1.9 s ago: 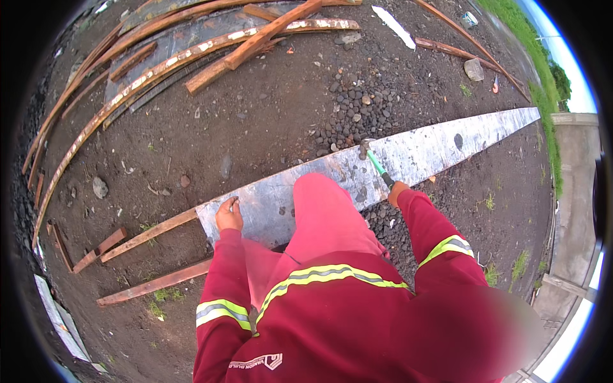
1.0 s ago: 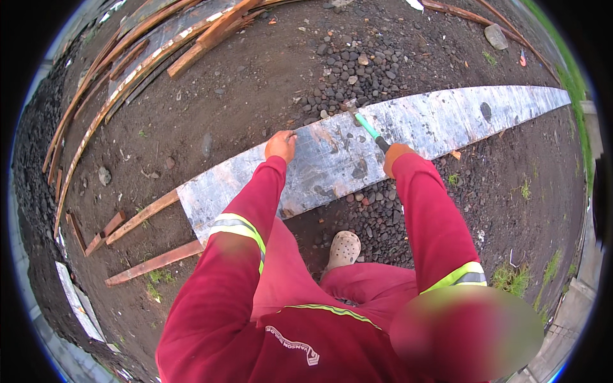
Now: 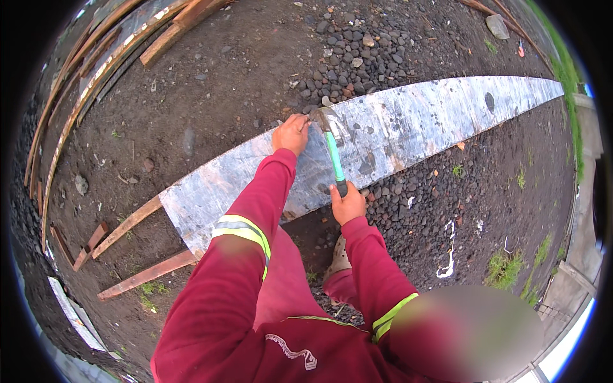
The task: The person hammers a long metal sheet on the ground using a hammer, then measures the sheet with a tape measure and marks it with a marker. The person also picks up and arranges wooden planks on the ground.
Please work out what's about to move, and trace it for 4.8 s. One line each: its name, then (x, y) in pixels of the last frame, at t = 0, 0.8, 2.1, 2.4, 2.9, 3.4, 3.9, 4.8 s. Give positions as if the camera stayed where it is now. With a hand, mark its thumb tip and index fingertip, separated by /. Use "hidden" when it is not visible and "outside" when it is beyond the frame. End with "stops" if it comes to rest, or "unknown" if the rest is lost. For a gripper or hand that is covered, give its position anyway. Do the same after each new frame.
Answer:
claw hammer with green handle: (333, 153) (338, 130) (175, 105) (168, 180) (339, 152) (350, 156) (359, 169) (464, 144)
left hand: (309, 122)/(307, 119) (215, 156)/(210, 162) (225, 149)/(223, 157) (226, 153)/(222, 162) (215, 149)/(212, 160) stops
right hand: (333, 184)/(342, 189) (336, 173)/(341, 178) (184, 121)/(196, 131) (182, 186)/(195, 184) (327, 189)/(332, 201) (331, 180)/(336, 190) (328, 180)/(328, 188) (380, 134)/(376, 144)

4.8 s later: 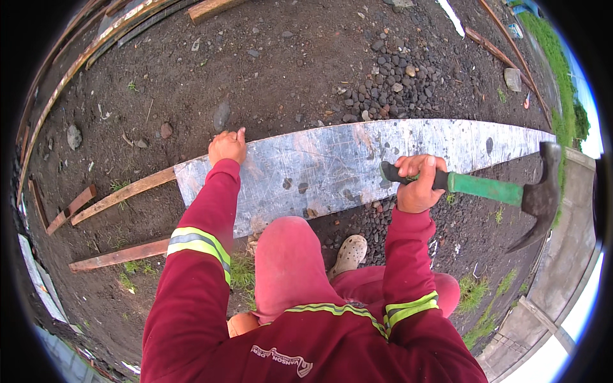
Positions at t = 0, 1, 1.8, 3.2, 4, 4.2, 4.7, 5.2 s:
claw hammer with green handle: (484, 189) (373, 168) (369, 167) (229, 163) (250, 131) (248, 137) (240, 174) (221, 172)
left hand: (243, 129)/(234, 141) (233, 149)/(231, 149) (198, 185)/(198, 176) (196, 165)/(192, 164) (182, 167)/(178, 162) stops
right hand: (425, 164)/(418, 170) (366, 198)/(370, 207) (365, 200)/(370, 205) (253, 187)/(263, 184) (258, 141)/(270, 158) (254, 152)/(265, 167) (247, 189)/(257, 188) (240, 186)/(249, 184)

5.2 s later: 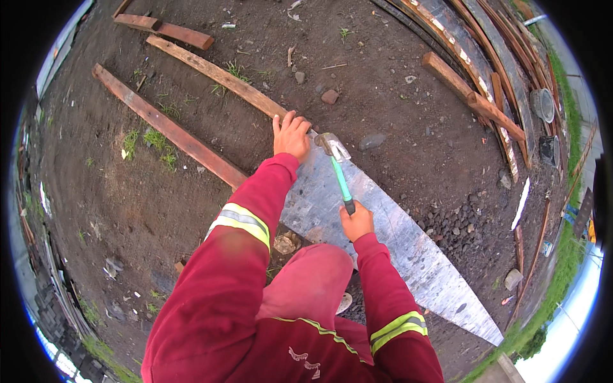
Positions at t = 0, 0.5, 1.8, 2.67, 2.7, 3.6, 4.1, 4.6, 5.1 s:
claw hammer with green handle: (340, 176) (352, 168) (359, 186) (425, 315) (424, 316) (423, 307) hidden hidden hidden
left hand: (303, 134)/(308, 124) (303, 134)/(307, 122) (301, 132)/(304, 115) (297, 149)/(304, 129) (297, 161)/(306, 142) (217, 243)/(215, 243) (227, 248)/(227, 247) (234, 259)/(235, 256) (226, 288)/(230, 277)
right hand: (344, 201)/(349, 207) (350, 196)/(353, 200) (348, 196)/(352, 203) (420, 336)/(426, 337) (418, 337)/(424, 339) (437, 308)/(437, 302) (431, 311)/(431, 305) stops

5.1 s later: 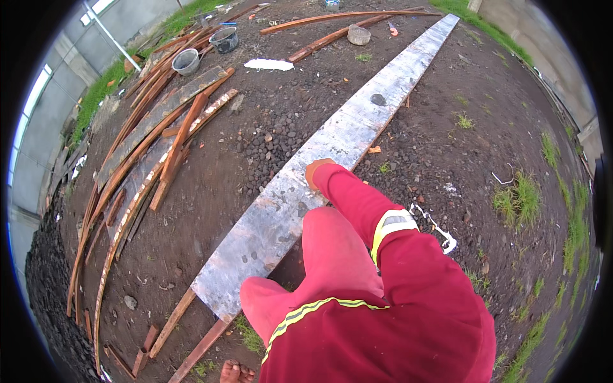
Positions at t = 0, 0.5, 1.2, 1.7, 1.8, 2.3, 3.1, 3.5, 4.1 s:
claw hammer with green handle: hidden hidden (317, 189) (329, 189) (330, 190) (294, 214) (295, 217) (276, 211) (259, 239)
left hand: (234, 360)/(233, 355) (195, 308)/(195, 305) (225, 301)/(225, 292) (222, 287)/(226, 284) (220, 283)/(225, 280) (239, 281)/(242, 281) (233, 260)/(235, 259) (237, 235)/(236, 233) (240, 235)/(239, 234)
right hand: (317, 181)/(316, 178) (322, 187)/(322, 183) (326, 186)/(333, 178) (346, 196)/(354, 191) (347, 200)/(355, 194) (306, 227)/(309, 229) (311, 242)/(314, 240) (289, 249)/(293, 248) (276, 261)/(285, 258)

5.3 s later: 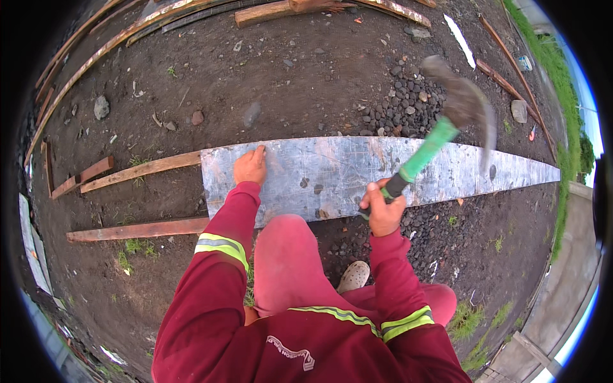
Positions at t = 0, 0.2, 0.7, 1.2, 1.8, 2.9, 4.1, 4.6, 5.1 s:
claw hammer with green handle: (428, 151) (467, 238) (511, 250) (359, 172) (342, 152) (347, 186) (317, 184) (345, 193) (334, 182)
left hand: (263, 154)/(262, 148) (263, 154)/(262, 148) (264, 154)/(263, 148) (265, 151)/(263, 145) (232, 214)/(232, 205) (259, 143)/(258, 140) (238, 158)/(234, 150) stops
right hand: (371, 186)/(374, 189) (391, 192)/(389, 196) (415, 186)/(413, 188) (344, 200)/(349, 201) (345, 195)/(352, 193) (349, 227)/(356, 232) (304, 213)/(310, 217) (320, 210)/(324, 212) (318, 202)/(322, 205)

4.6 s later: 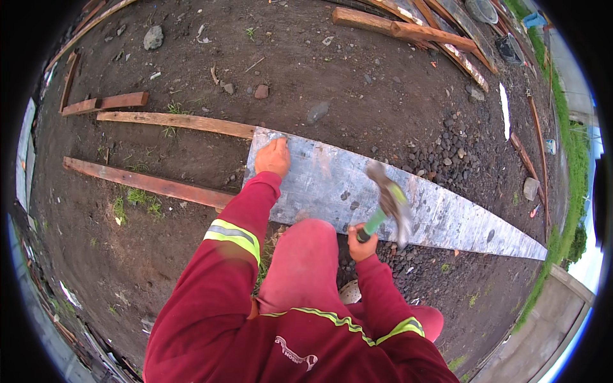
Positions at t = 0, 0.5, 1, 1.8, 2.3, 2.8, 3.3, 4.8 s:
claw hammer with green handle: (377, 217) (370, 204) (370, 199) (391, 189) (382, 187) (391, 216) (376, 220) (397, 246)
left hand: (284, 147)/(283, 140) (284, 147)/(282, 140) (283, 147)/(281, 140) (283, 147)/(281, 140) (286, 151)/(283, 151) (213, 256)/(219, 252) (210, 261)/(210, 256) (329, 267)/(318, 259)
right hand: (350, 225)/(352, 228) (350, 217)/(352, 221) (351, 216)/(355, 220) (355, 207)/(357, 206) (394, 228)/(401, 223) (410, 235)/(419, 223) (388, 226)/(404, 208) (402, 272)/(401, 273)

